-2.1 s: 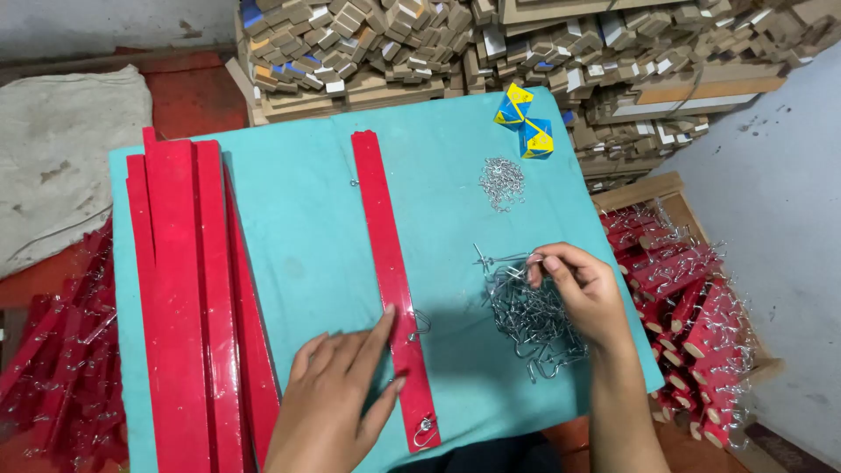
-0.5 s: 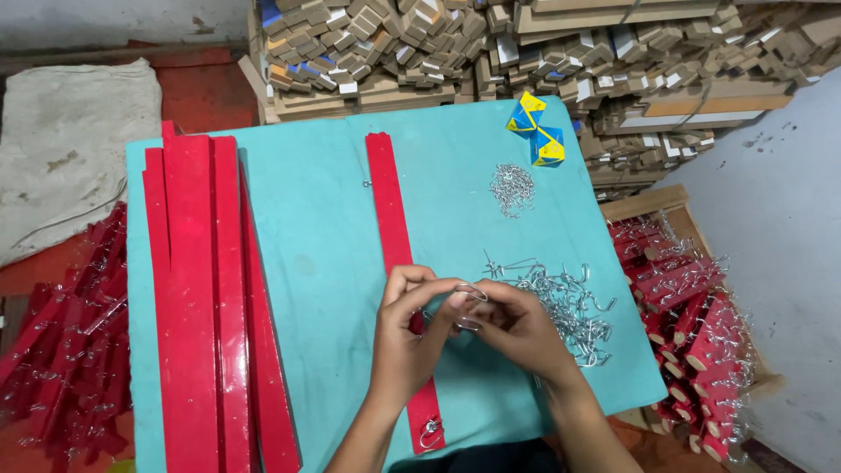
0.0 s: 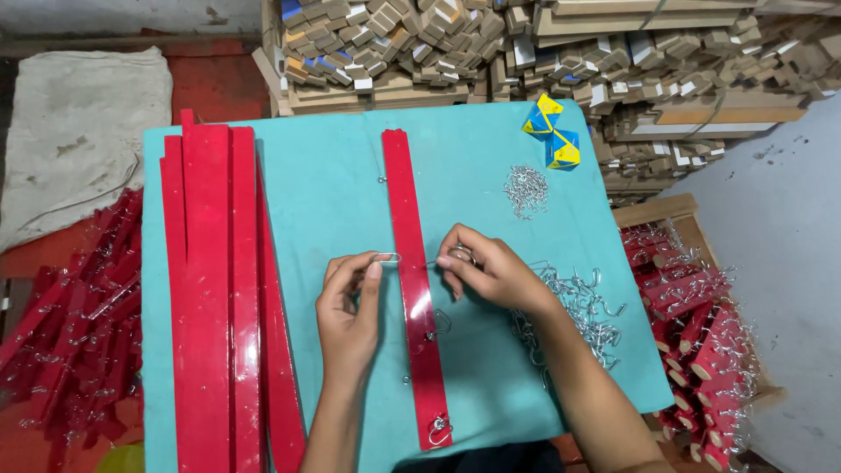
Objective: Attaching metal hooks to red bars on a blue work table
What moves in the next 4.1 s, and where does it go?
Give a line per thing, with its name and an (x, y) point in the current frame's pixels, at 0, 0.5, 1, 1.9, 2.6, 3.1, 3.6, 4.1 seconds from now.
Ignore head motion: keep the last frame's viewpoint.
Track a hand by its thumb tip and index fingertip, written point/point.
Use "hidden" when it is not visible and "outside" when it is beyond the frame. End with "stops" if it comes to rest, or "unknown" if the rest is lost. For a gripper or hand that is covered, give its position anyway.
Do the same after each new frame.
metal hook: (452, 259) (427, 252) (428, 253) (427, 251) (423, 256) stops
metal hook: (386, 258) (382, 261) (379, 261) (378, 259) (385, 257) (390, 256) (404, 242) (420, 192)
left hand: (377, 263)/(387, 252) (376, 266)/(382, 255) (372, 266)/(379, 256) (371, 265)/(377, 254) (378, 262)/(384, 253) (381, 263)/(386, 252) (405, 244)/(376, 199) (401, 215)/(384, 171)
right hand: (437, 261)/(437, 266) (422, 244)/(426, 255) (422, 241)/(427, 252) (424, 237)/(432, 248) (420, 252)/(432, 263) (420, 252)/(429, 261) (445, 256)/(437, 205) (426, 182)/(414, 187)

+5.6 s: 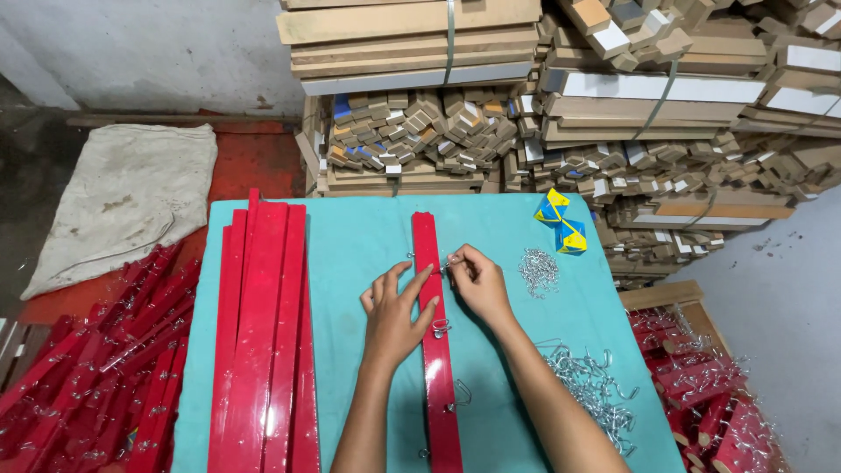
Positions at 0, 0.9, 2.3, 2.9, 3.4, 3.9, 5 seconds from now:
metal hook: (451, 264) (433, 268) stops
metal hook: hidden hidden (531, 363) (472, 282) (422, 256) (441, 223) (430, 215)
left hand: (436, 303)/(431, 267) (435, 305)/(422, 262) (439, 305)/(424, 266) (440, 295)/(432, 254) (419, 277)/(417, 271) (439, 290)/(405, 242) (447, 300)/(419, 259)
right hand: (453, 258)/(453, 267) (436, 269)/(433, 261) (524, 378)/(527, 374) (483, 293)/(475, 289) (421, 263)/(424, 248) (452, 210)/(453, 234) (437, 209)/(446, 222)

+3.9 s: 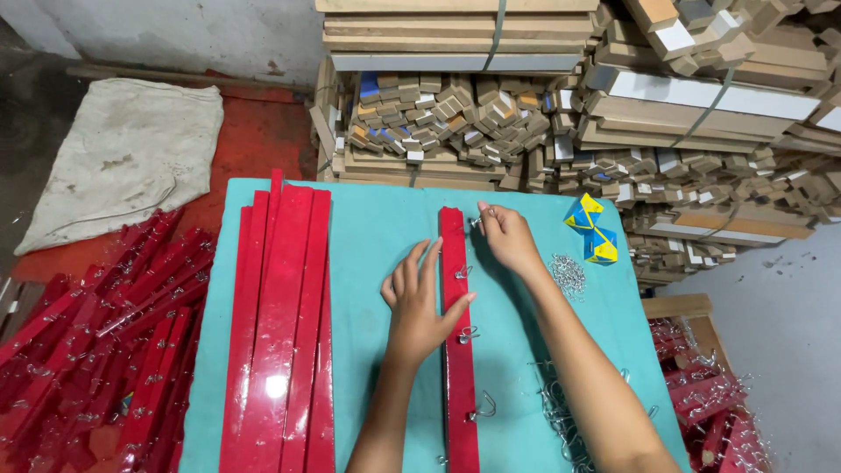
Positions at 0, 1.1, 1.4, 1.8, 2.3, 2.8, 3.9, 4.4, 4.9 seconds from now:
red bar with hooks: (457, 346) (458, 341) (456, 343) (457, 347) (455, 353) (455, 352) (408, 338) (510, 350) (705, 400)
metal hook: (476, 222) (462, 212) (460, 211) (458, 219) (464, 223) (457, 213) (443, 219) stops
left hand: (472, 294)/(440, 241) (477, 304)/(451, 259) (476, 303)/(449, 257) (479, 319)/(449, 260) (470, 316)/(436, 238) (472, 318)/(441, 238) (425, 269)/(412, 252) (617, 369)/(614, 305) outside/(781, 416)
right hand: (484, 208)/(482, 233) (467, 204)/(473, 219) (461, 201)/(469, 218) (460, 215)/(465, 225) (469, 216)/(473, 218) (452, 189)/(443, 206) (450, 385)/(443, 366) (612, 415)/(605, 405) (791, 425)/(779, 424)

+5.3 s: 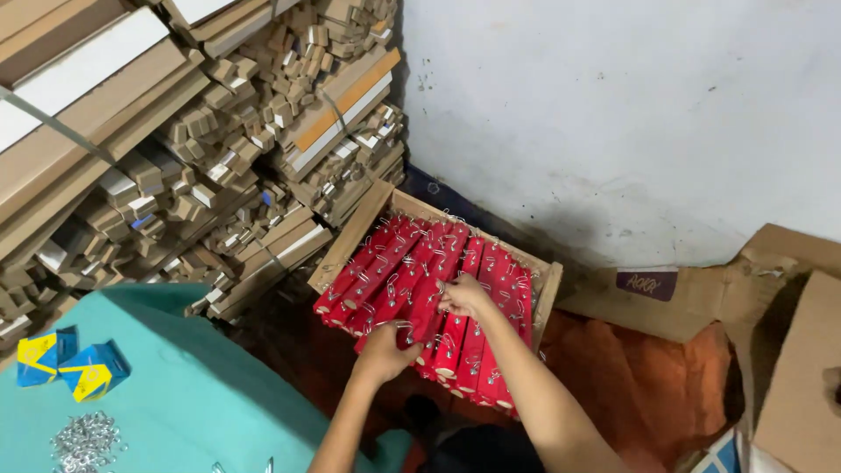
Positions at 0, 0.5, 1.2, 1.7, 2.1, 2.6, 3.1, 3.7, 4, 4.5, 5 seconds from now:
red bar with hooks: (438, 282) (441, 272) (442, 271) (451, 266) (451, 266) hidden hidden hidden hidden hidden hidden
small screw eye: hidden hidden hidden hidden hidden hidden hidden hidden hidden (69, 460) outside
left hand: (427, 348)/(415, 326) (410, 341)/(403, 310) (413, 334)/(398, 306) (391, 352)/(366, 311) outside outside outside outside outside outside outside
right hand: (437, 285)/(445, 290) (436, 284)/(434, 280) (442, 287)/(439, 278) (389, 302)/(376, 287) outside/(188, 452) outside outside outside outside (92, 457)/(76, 467) outside

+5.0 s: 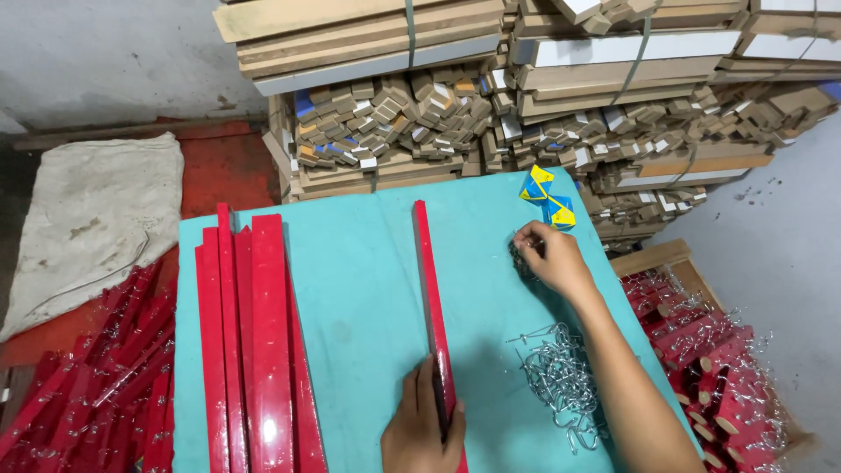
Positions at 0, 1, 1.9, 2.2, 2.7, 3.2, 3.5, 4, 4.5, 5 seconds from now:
small screw eye: (518, 244) (446, 245) (428, 237) (428, 240) stops
right hand: (519, 246)/(516, 245) (449, 243)/(446, 244) (428, 238)/(435, 240) (433, 243)/(434, 246) (428, 244)/(432, 244) (430, 246)/(420, 238) (420, 242)/(432, 241) (426, 245)/(423, 242) (423, 248)/(412, 236) (421, 242)/(435, 253)

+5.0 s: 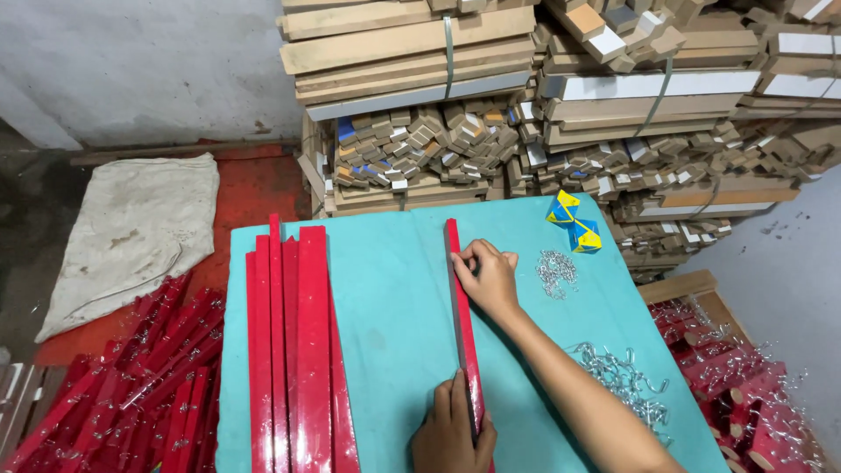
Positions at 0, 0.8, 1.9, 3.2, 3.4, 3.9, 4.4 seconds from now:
plain red bar: (467, 344) (466, 347) (467, 347) (441, 338) (442, 342) (447, 345) (452, 348)
small screw eye: hidden hidden hidden (470, 294) (472, 298) (470, 419) (482, 434)
left hand: (488, 417)/(460, 370) (486, 418)/(461, 371) (486, 416)/(461, 373) (455, 381)/(437, 354) (478, 412)/(432, 357) outside/(445, 402) outside/(462, 408)
right hand: (454, 257)/(467, 268) (451, 261)/(454, 258) (459, 261)/(455, 256) (475, 295)/(471, 297) (474, 299)/(474, 300) (476, 427)/(480, 421) (485, 440)/(483, 434)

